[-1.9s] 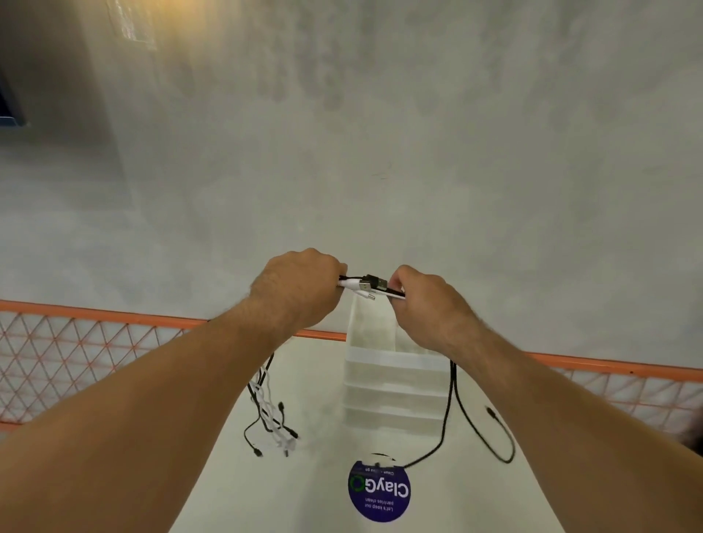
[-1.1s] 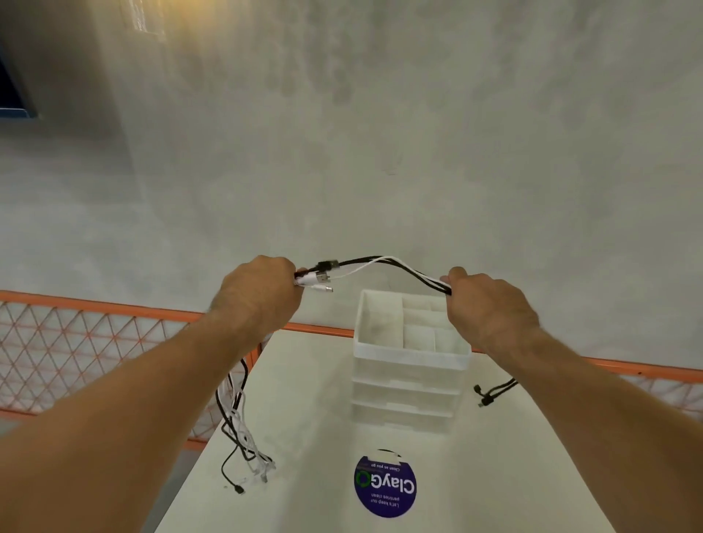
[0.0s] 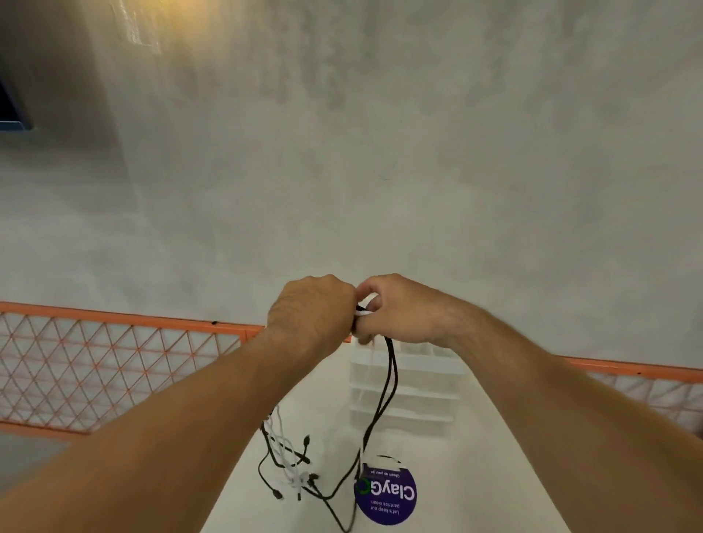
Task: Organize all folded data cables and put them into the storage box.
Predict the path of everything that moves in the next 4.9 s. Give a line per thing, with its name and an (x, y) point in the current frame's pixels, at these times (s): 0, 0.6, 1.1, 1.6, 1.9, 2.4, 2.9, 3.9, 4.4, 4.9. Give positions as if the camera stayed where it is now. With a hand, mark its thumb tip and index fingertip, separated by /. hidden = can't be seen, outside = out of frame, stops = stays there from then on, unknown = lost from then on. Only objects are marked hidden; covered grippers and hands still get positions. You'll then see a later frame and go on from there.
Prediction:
bundle of black and white data cables: (360, 312) (351, 298) (351, 307) (351, 284) (345, 303) (358, 298) (363, 300) (318, 276) (289, 260) (262, 254)
left hand: (327, 309)/(334, 308) (335, 277)/(339, 285) (335, 297)/(355, 280) (325, 278)/(335, 278) (371, 312)/(339, 302) (364, 299)/(365, 287) (375, 310)/(350, 309) (291, 268)/(284, 287) (260, 252)/(256, 270) (234, 246)/(230, 268)
right hand: (351, 333)/(347, 305) (350, 299)/(368, 317) (367, 299)/(368, 308) (390, 291)/(405, 306) (395, 291)/(406, 309) (398, 289)/(413, 307) (399, 290)/(409, 307) (409, 286)/(419, 301) (428, 277)/(441, 294) (472, 286)/(487, 306)

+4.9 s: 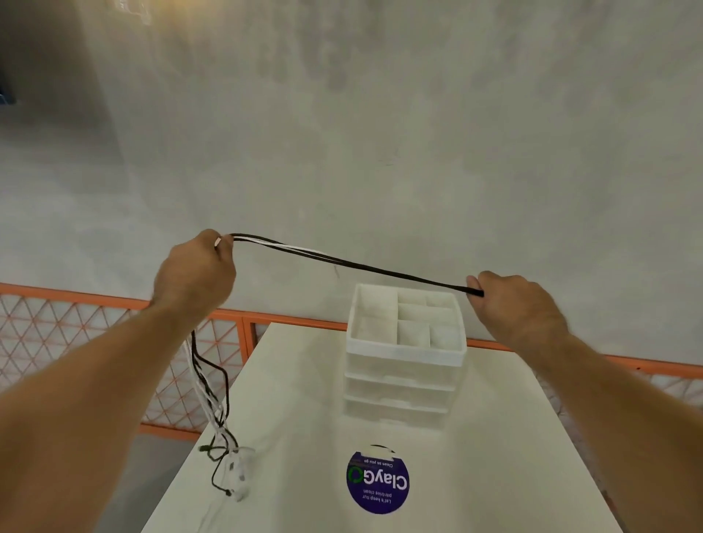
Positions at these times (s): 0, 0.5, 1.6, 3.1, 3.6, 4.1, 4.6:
bundle of black and white data cables: (253, 240) (341, 279) (341, 318) (338, 320) (373, 329) (374, 323) (382, 315)
left hand: (224, 231)/(220, 253) (338, 270)/(321, 285) (345, 246)/(341, 327) (343, 275)/(347, 344) (366, 329)/(348, 342) (373, 322)/(354, 330) (364, 322)/(338, 333)
right hand: (473, 278)/(487, 299) (386, 344)/(403, 268) (308, 340)/(304, 332) (354, 308)/(357, 318) (375, 360)/(386, 337) (389, 337)/(387, 351) (421, 334)/(408, 348)

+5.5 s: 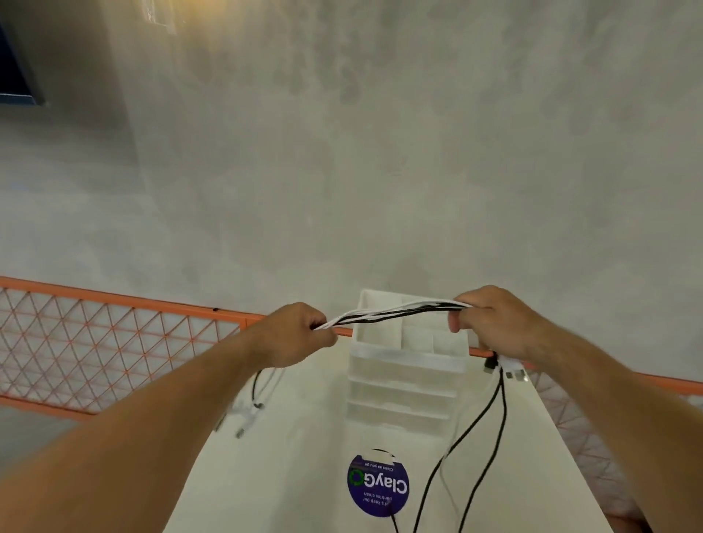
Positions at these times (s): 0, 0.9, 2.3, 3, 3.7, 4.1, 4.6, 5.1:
bundle of black and white data cables: (390, 312) (382, 322) (378, 290) (416, 290) (421, 279) (406, 308) (396, 301) (411, 307)
left hand: (334, 334)/(311, 344) (368, 324)/(350, 333) (346, 300)/(337, 323) (370, 323)/(389, 332) (373, 302)/(400, 279) (351, 310)/(330, 321) (320, 278)/(298, 298) (314, 271)/(291, 289)
right hand: (461, 321)/(456, 333) (379, 332)/(381, 351) (397, 316)/(413, 333) (447, 299)/(457, 313) (443, 300)/(457, 318) (446, 309)/(470, 329) (454, 309)/(476, 326) (503, 323)/(520, 338)

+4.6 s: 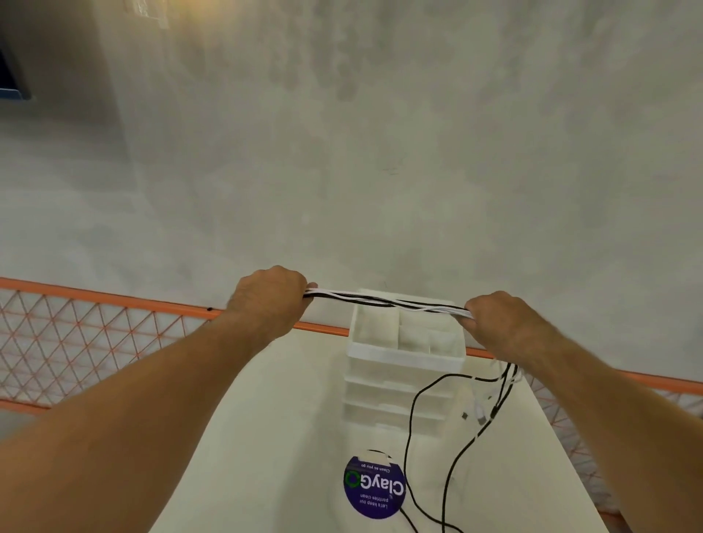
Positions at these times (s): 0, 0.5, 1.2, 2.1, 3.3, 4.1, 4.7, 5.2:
bundle of black and white data cables: (393, 302) (408, 307) (384, 318) (398, 296) (360, 304) (396, 259) (383, 310) (361, 332)
left hand: (316, 279)/(293, 299) (309, 271)/(287, 290) (345, 292)/(350, 301) (352, 273)/(325, 293) (296, 301)/(276, 324) (362, 310)/(344, 327) (383, 226)/(374, 255) (357, 260)/(355, 281)
right hand: (452, 310)/(474, 327) (501, 324)/(517, 339) (377, 318)/(395, 345) (422, 321)/(432, 350) (394, 311)/(414, 339) (426, 256)/(437, 290) (396, 313)/(390, 335) (358, 341)/(377, 364)

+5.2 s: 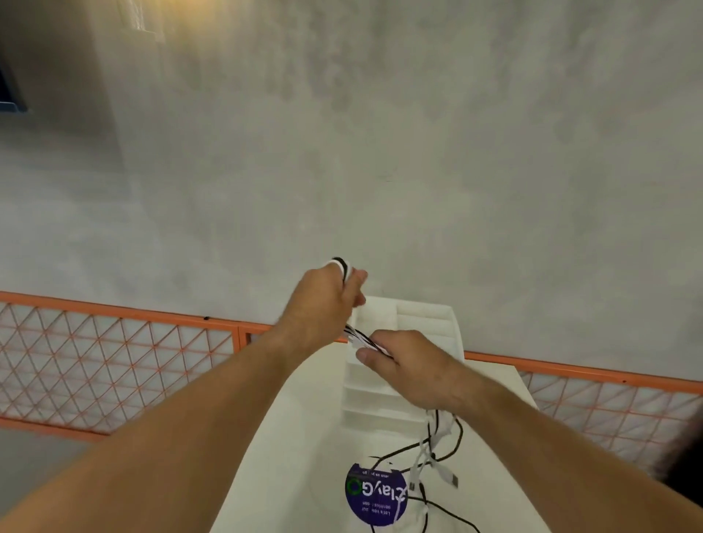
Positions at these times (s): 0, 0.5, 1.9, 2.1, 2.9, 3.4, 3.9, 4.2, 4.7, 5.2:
bundle of black and white data cables: (362, 339) (365, 322) (381, 338) (390, 324) (367, 313) (387, 312) (377, 306) (381, 307) (379, 295) (378, 292)
left hand: (356, 267)/(354, 288) (327, 237)/(345, 253) (388, 293)/(366, 325) (399, 287)/(379, 350) (379, 289)/(356, 305) (383, 257)/(388, 290) (341, 253)/(369, 281) (355, 247)/(377, 284) (362, 233)/(370, 274) (356, 244)/(366, 275)
right hand: (359, 347)/(379, 370) (384, 343)/(404, 371) (370, 351)/(397, 357) (377, 338)/(384, 334) (388, 276)/(365, 301) (389, 274)/(384, 285) (397, 259)/(391, 284) (382, 259)/(384, 278) (398, 249)/(385, 272) (399, 255)/(381, 289)

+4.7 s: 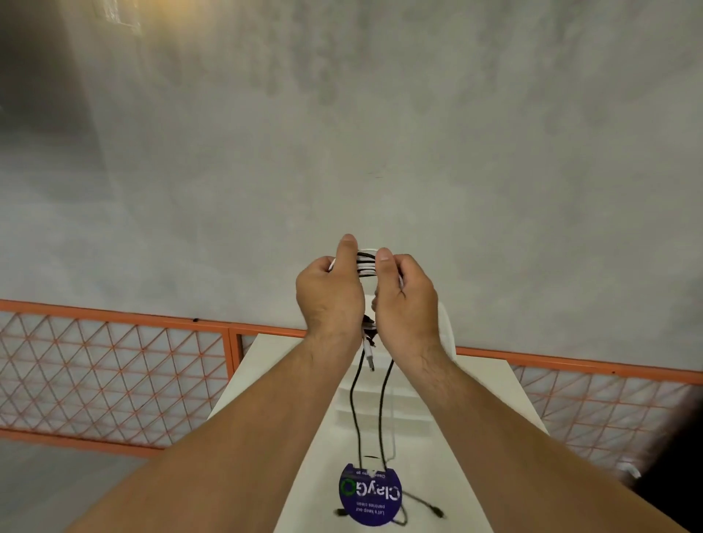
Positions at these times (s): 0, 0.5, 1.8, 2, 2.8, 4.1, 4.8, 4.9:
bundle of black and white data cables: (367, 295) (365, 291) (372, 286) (370, 289) (359, 285) (375, 290) (384, 286) (389, 286)
left hand: (348, 232)/(358, 274) (342, 242)/(353, 274) (334, 236)/(354, 264) (331, 244)/(351, 267) (321, 248)/(343, 264) (338, 273)/(363, 279) (347, 275)/(378, 283) (352, 277)/(385, 284)
right hand: (385, 247)/(373, 271) (387, 254)/(369, 288) (371, 321)/(378, 331) (373, 322)/(379, 328) (363, 295)/(355, 302) (384, 263)/(368, 280) (396, 263)/(391, 263) (403, 262)/(398, 263)

